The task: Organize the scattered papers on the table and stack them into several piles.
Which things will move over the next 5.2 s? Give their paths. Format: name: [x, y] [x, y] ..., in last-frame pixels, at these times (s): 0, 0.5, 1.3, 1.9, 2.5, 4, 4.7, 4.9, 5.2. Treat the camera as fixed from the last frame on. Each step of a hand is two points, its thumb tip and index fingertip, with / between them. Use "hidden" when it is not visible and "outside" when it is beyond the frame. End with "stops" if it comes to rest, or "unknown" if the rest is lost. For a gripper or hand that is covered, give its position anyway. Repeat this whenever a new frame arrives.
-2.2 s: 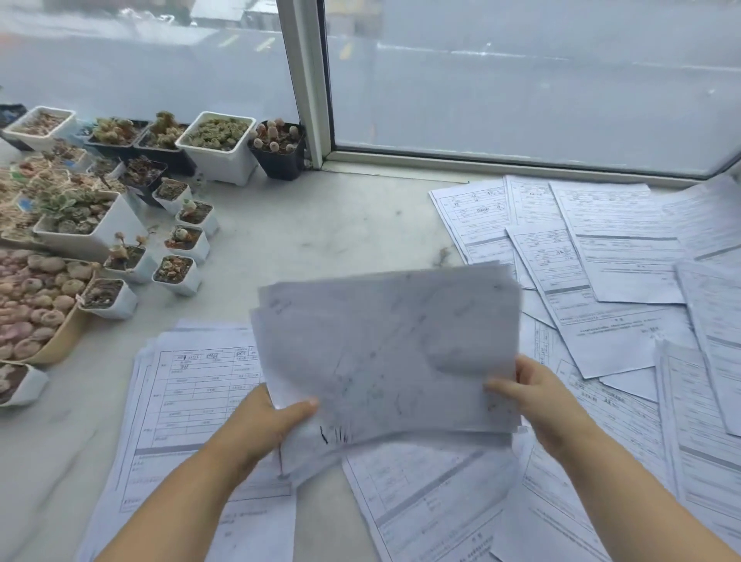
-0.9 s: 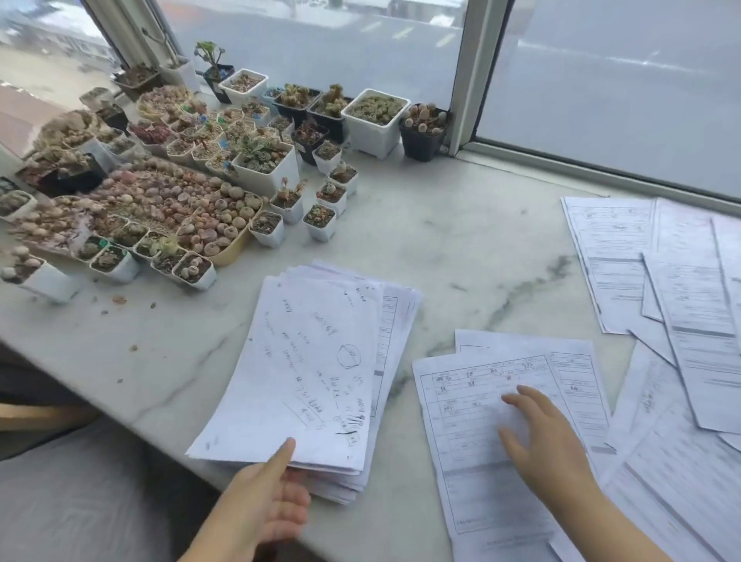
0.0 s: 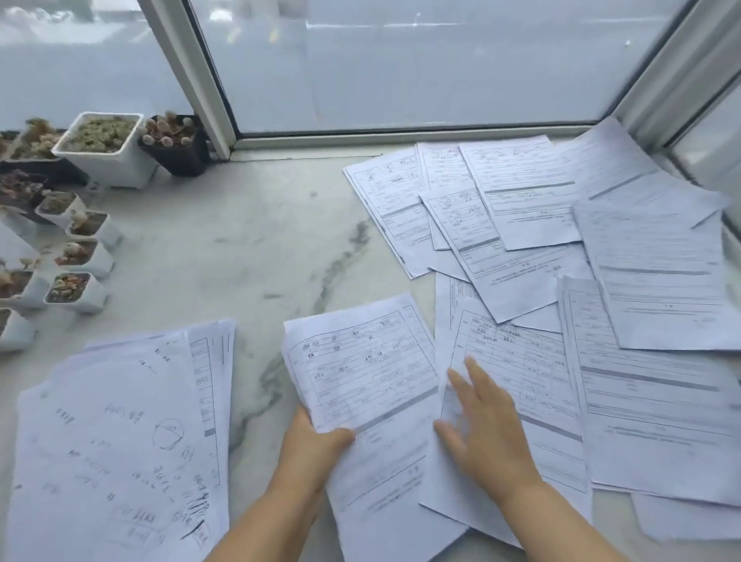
small stack of printed forms: [370, 417] [300, 425] [261, 454] [263, 482] [281, 346] [361, 408] [375, 310] [364, 330] [277, 352]
printed form: [515, 417] [409, 437] [344, 403] [354, 395] [277, 344] hidden hidden hidden hidden
printed form: [452, 304] [452, 304] [483, 330] [483, 319] [338, 412] [344, 386] hidden hidden hidden
left hand: [352, 439]/[346, 396] [307, 392]/[302, 384] [298, 404]/[296, 386] [298, 409]/[297, 394] [289, 403]/[295, 412] [279, 383]/[299, 387] [319, 336]/[297, 309] [314, 324]/[299, 305] [170, 346]/[165, 329]
right hand: [436, 413]/[449, 363] [371, 510]/[404, 449] [448, 354]/[499, 330] [505, 369]/[505, 342] [412, 442]/[399, 447] [282, 411]/[279, 392] [440, 313]/[436, 299] [416, 309]/[412, 313] [333, 336]/[317, 318]

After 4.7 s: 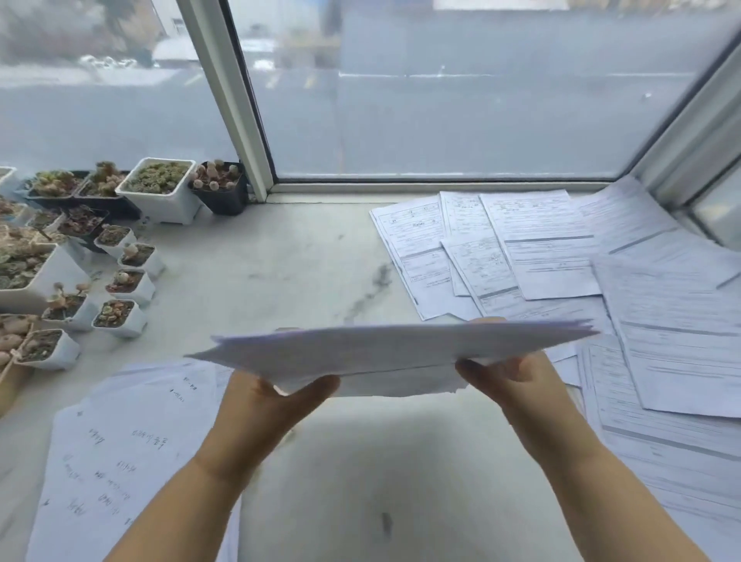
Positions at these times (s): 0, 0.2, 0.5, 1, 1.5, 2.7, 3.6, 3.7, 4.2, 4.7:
small stack of printed forms: [394, 353] [382, 371] [291, 389] [179, 492] [195, 438] stops
large stack of printed forms: [666, 463] [666, 463] [666, 463] [666, 463] [666, 463] [504, 422] [441, 407] [453, 407] [470, 401] [450, 411]
printed form: [683, 336] [683, 336] [683, 336] [683, 336] [683, 336] [715, 333] [699, 332] [701, 331] [688, 311] [469, 382]
left hand: [344, 381]/[325, 354] [338, 368]/[325, 348] [205, 379]/[203, 364] [51, 504]/[55, 464] [435, 453]/[453, 424] [432, 435]/[429, 423] [385, 420]/[386, 410] [394, 417]/[395, 407] [407, 415]/[410, 404] [385, 419]/[386, 405]
right hand: [459, 367]/[456, 354] [435, 359]/[431, 363] [354, 379]/[340, 361] [252, 451]/[268, 425] [618, 445]/[614, 429] [633, 399]/[666, 356] [611, 380]/[668, 355] [622, 378]/[669, 356] [667, 363]/[652, 349] [412, 475]/[402, 453]

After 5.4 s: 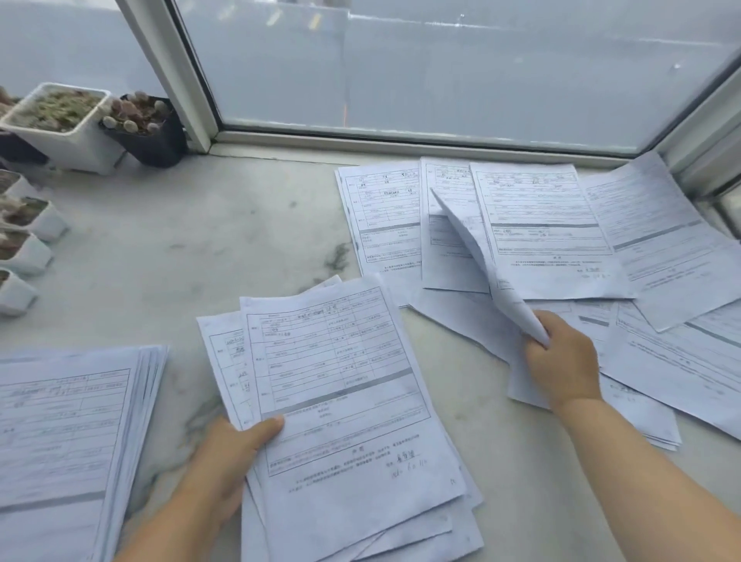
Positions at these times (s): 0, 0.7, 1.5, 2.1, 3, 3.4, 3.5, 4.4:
large stack of printed forms: [347, 429] [344, 408] [339, 400] [335, 400] [335, 409] [306, 405] [308, 401] [300, 419]
printed form: [492, 267] [337, 399] [335, 399] [335, 397] hidden hidden hidden hidden
printed form: [546, 232] [546, 232] [541, 224] [483, 221] [336, 398] [307, 395] [308, 395] hidden
printed form: [469, 319] [469, 319] [469, 319] [469, 319] [469, 319] [478, 257] [478, 255] [273, 411]
left hand: [283, 426]/[285, 405] [290, 420]/[295, 402] [292, 418]/[297, 395] [292, 418]/[296, 399] [261, 380]/[295, 382] [248, 422]/[256, 405] [250, 420]/[255, 402] [239, 405]/[259, 401]
right hand: [540, 341]/[520, 323] [463, 318]/[490, 282] [566, 287]/[535, 266] [483, 299]/[466, 251] outside/[314, 488] [435, 324]/[489, 277] [440, 313]/[488, 280] [251, 533]/[259, 493]

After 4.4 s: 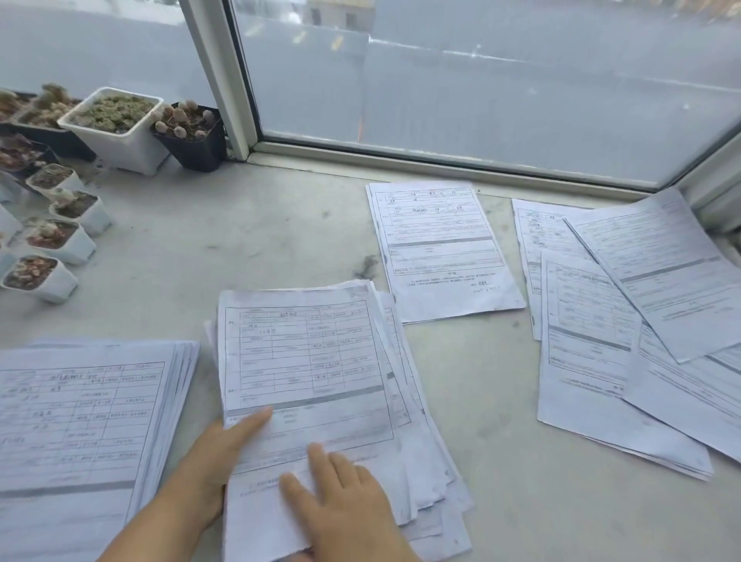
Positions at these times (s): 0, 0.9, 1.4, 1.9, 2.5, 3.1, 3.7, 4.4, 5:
large stack of printed forms: [330, 423] [334, 420] [403, 392] [434, 389] [434, 397] [440, 375] [441, 372] [526, 378] [533, 376]
printed form: [442, 247] [448, 235] [430, 368] [475, 370] hidden hidden hidden hidden hidden
printed form: [591, 353] [591, 353] [591, 353] [621, 346] [498, 346] [458, 361] hidden hidden hidden
printed form: [535, 238] [535, 238] [535, 238] [535, 238] [535, 238] [587, 261] [450, 339] [535, 341] [545, 341]
printed form: [695, 394] [695, 394] [695, 394] [695, 394] [695, 394] [695, 394] [695, 394] [677, 392] [626, 369]
left hand: [270, 406]/[287, 403] [279, 422]/[286, 408] [362, 383]/[368, 368] [393, 378]/[396, 368] [375, 317]/[391, 340] [407, 377]/[397, 366] [382, 319]/[400, 340] [488, 363]/[484, 352] [489, 324]/[483, 335]
right hand: [277, 534]/[284, 495] [491, 292]/[473, 266] [414, 494]/[417, 423] [583, 390]/[616, 368] [453, 421]/[454, 371] [562, 309]/[583, 293] [388, 444]/[404, 379] [651, 399]/[713, 377] [725, 436]/[700, 389]

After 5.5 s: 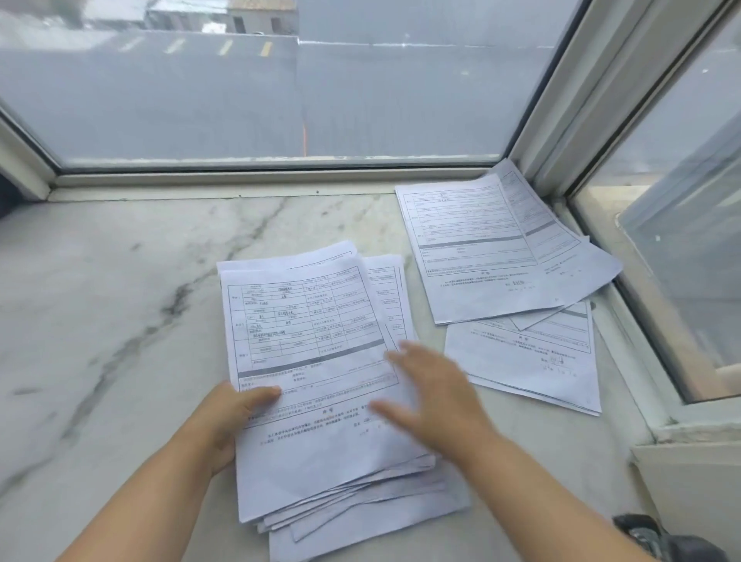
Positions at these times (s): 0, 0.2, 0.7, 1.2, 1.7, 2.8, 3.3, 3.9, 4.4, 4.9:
large stack of printed forms: [330, 394] [334, 394] [330, 385] [324, 388] [327, 389] [326, 385] [315, 389] [312, 411] [300, 404] [202, 288]
printed form: [469, 249] [471, 246] [460, 225] [311, 360] [320, 361] hidden hidden hidden hidden hidden
printed form: [527, 359] [527, 359] [527, 359] [527, 359] [529, 330] [283, 348] [264, 396] [257, 437] hidden hidden
printed form: [562, 243] [562, 243] [562, 243] [562, 243] [562, 243] [450, 281] [480, 388] [461, 301] [304, 386] [240, 300]
left hand: [280, 396]/[288, 380] [242, 345]/[284, 352] [214, 341]/[285, 360] [258, 367]/[287, 364] [209, 342]/[282, 363] [223, 337]/[280, 349] [224, 340]/[277, 347] [250, 406]/[265, 392] [241, 426]/[259, 398] [73, 401]/[102, 361]
right hand: [366, 402]/[383, 338] [434, 316]/[479, 266] [485, 288]/[463, 261] [362, 421]/[380, 360] [525, 356]/[519, 326] [420, 359]/[455, 295] [458, 492]/[484, 456] [490, 416]/[467, 344] [359, 387]/[395, 354] [314, 332]/[320, 285]

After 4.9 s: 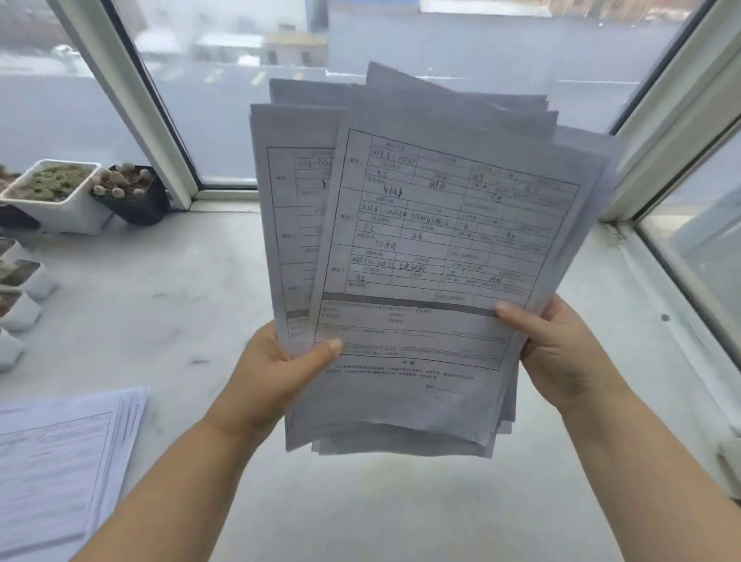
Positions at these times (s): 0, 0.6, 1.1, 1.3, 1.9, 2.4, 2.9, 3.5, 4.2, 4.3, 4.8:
large stack of printed forms: [417, 272] [377, 271] [420, 276] [412, 359] [389, 425] [352, 401] [338, 403] [264, 544] outside outside outside
left hand: [340, 345]/[354, 320] [300, 306]/[282, 281] [291, 335]/[280, 306] [299, 390]/[311, 387] [297, 452]/[303, 408] [230, 432]/[220, 394] [226, 442]/[214, 404] outside outside outside outside
right hand: [496, 309]/[486, 276] [444, 281]/[439, 280] [470, 304]/[469, 292] [446, 379]/[430, 375] [480, 399]/[471, 400] [440, 421]/[438, 380] [422, 426]/[422, 386] [353, 458]/[351, 462] outside/[82, 516] [80, 550]/[124, 506] [54, 558]/[73, 529]

